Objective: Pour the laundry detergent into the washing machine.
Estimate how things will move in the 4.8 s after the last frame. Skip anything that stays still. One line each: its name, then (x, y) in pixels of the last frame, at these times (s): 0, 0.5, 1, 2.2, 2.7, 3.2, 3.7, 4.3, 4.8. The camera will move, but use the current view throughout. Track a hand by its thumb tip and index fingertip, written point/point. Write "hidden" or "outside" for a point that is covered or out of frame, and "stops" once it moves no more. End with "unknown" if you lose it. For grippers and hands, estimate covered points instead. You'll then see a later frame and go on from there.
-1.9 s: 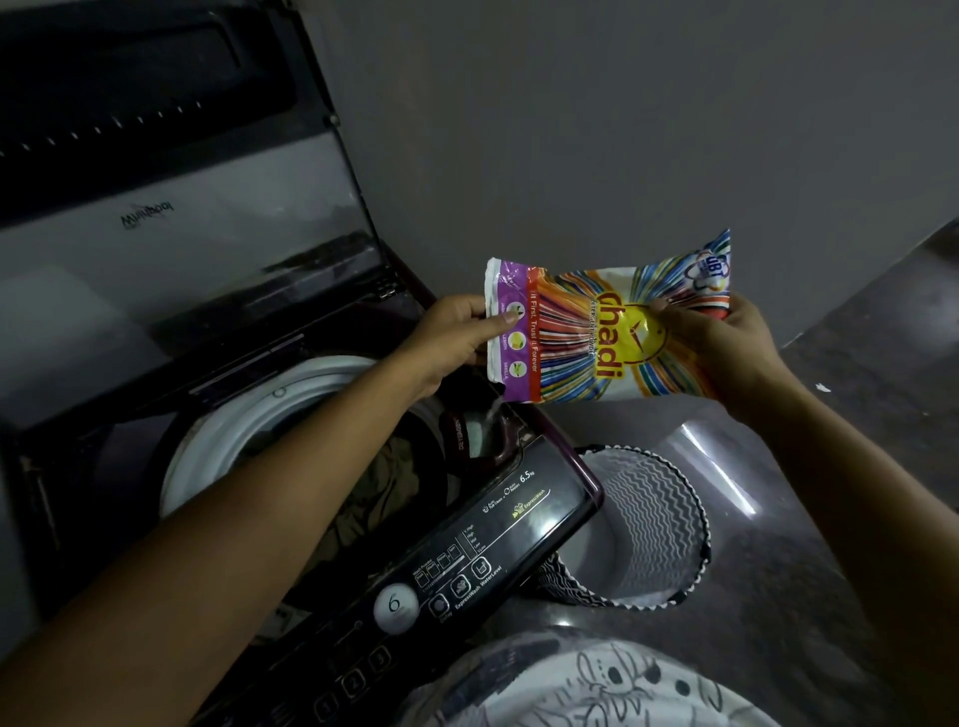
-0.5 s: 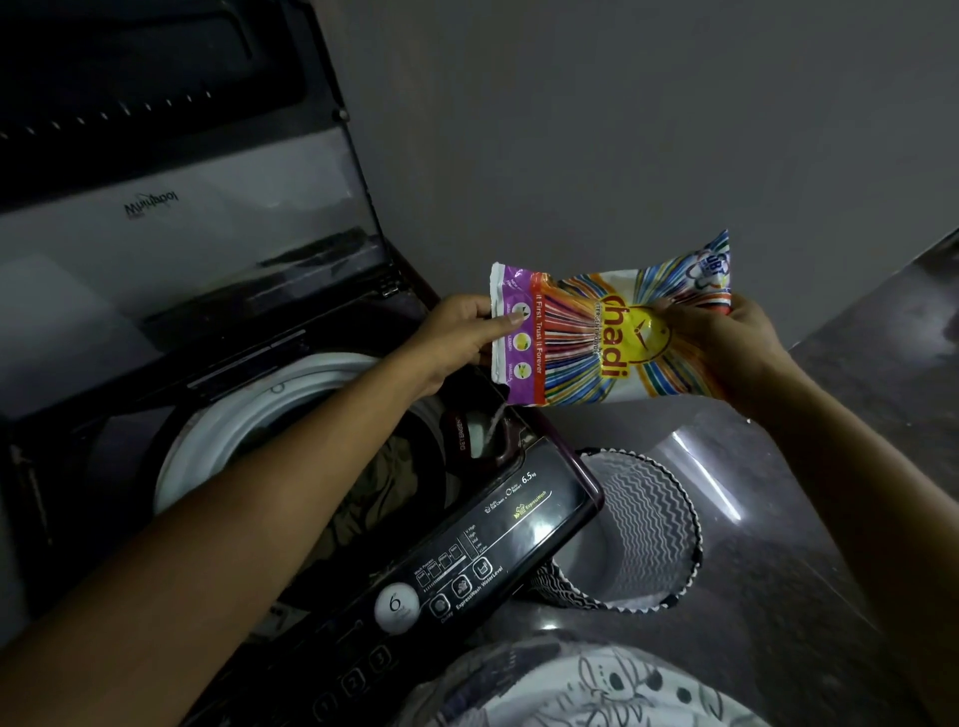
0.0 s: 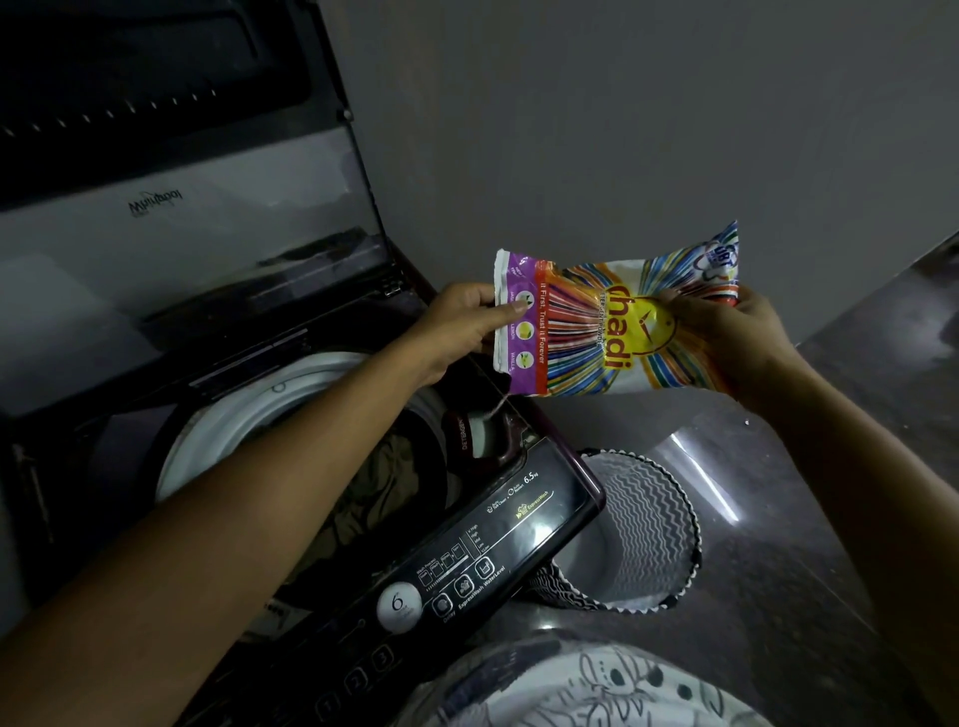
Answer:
colorful Ghadi detergent packet: (616, 324) (612, 319) (616, 337) (839, 262) outside hidden outside outside outside
left hand: (525, 303)/(526, 307) (523, 299)/(525, 300) (536, 307)/(535, 309) outside/(915, 258) unknown
right hand: (663, 298)/(664, 290) (661, 293)/(662, 284) (667, 315)/(667, 311) (846, 253)/(747, 259) (756, 662)/(655, 670) unknown

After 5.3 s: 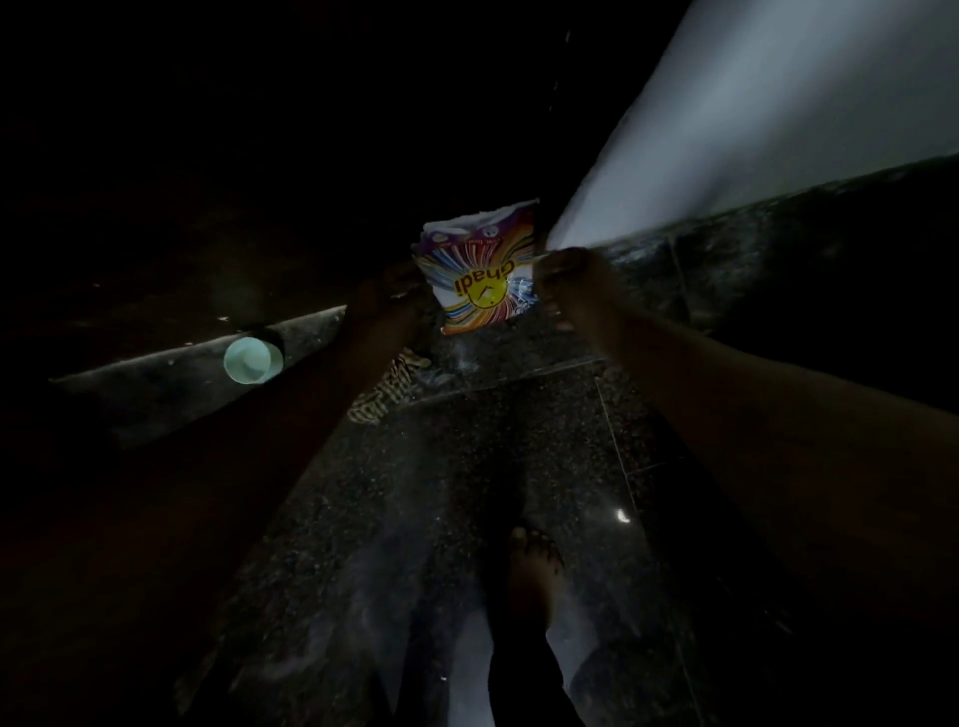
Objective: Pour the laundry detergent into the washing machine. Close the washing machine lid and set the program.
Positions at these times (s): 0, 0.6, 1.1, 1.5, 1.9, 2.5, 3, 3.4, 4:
colorful Ghadi detergent packet: (479, 270) (519, 365) stops
left hand: (429, 304)/(427, 271) outside/(585, 637) unknown
right hand: (546, 289)/(531, 279) outside unknown

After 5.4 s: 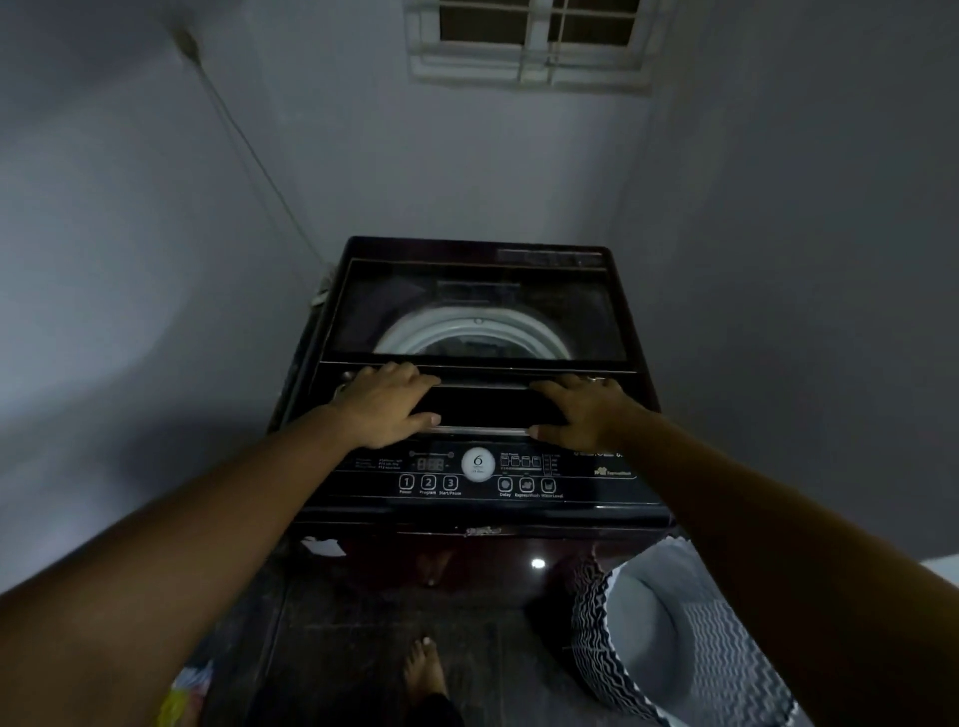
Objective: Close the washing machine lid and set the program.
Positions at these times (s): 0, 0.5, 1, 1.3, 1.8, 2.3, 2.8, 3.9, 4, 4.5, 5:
left hand: (438, 416)/(436, 375) (433, 459)/(417, 400) (435, 495)/(405, 420) (439, 506)/(405, 421) (426, 583)/(397, 476) (421, 596)/(401, 478) (421, 605)/(402, 478) (433, 608)/(404, 479) (434, 608)/(403, 479) (440, 606)/(420, 480) (442, 606)/(423, 480)
right hand: (530, 430)/(536, 379) (535, 463)/(548, 402) (549, 493)/(566, 426) (549, 489)/(565, 426) (551, 545)/(573, 472) (544, 562)/(572, 474) (541, 574)/(571, 477) (559, 605)/(581, 488) stops

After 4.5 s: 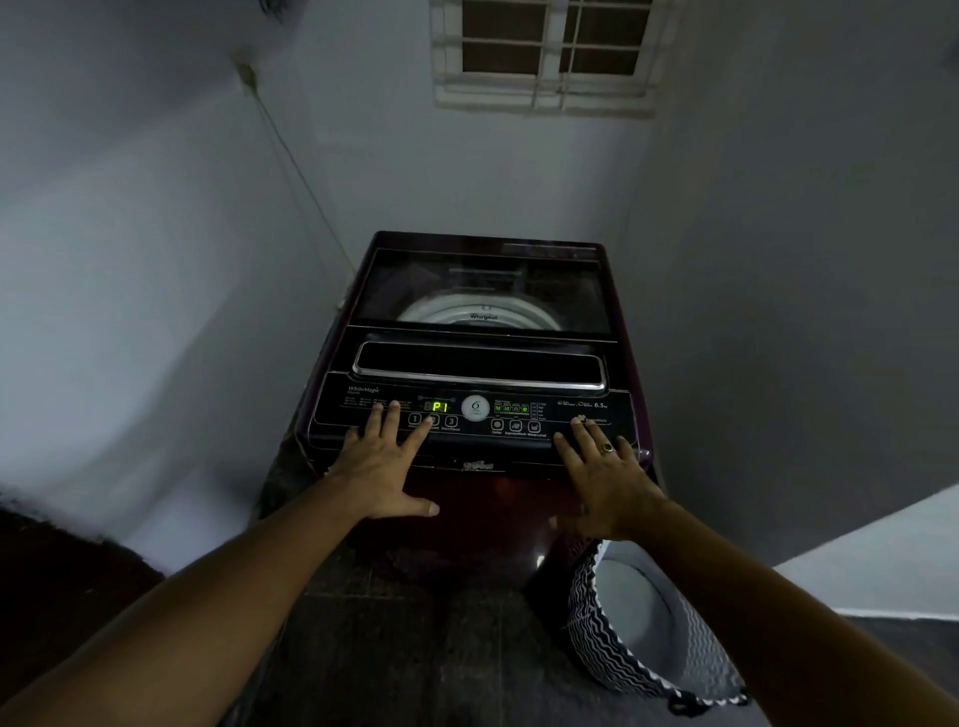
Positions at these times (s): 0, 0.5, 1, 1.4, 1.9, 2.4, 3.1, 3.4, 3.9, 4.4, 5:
left hand: (438, 512)/(426, 416) (439, 513)/(429, 415) (438, 511)/(429, 414) (436, 511)/(428, 414) (435, 506)/(428, 415) (451, 483)/(451, 414) (454, 484)/(450, 409) (440, 472)/(440, 414) (397, 502)/(387, 407) (400, 510)/(387, 409) (399, 511)/(395, 410)
right hand: (548, 521)/(560, 427) (541, 518)/(560, 427) (541, 522)/(559, 428) (538, 521)/(559, 427) (541, 523)/(559, 428) (540, 524)/(559, 428) (540, 523)/(559, 428) (540, 523)/(560, 428) (539, 523)/(558, 427) (537, 513)/(558, 426) (529, 514)/(557, 426)

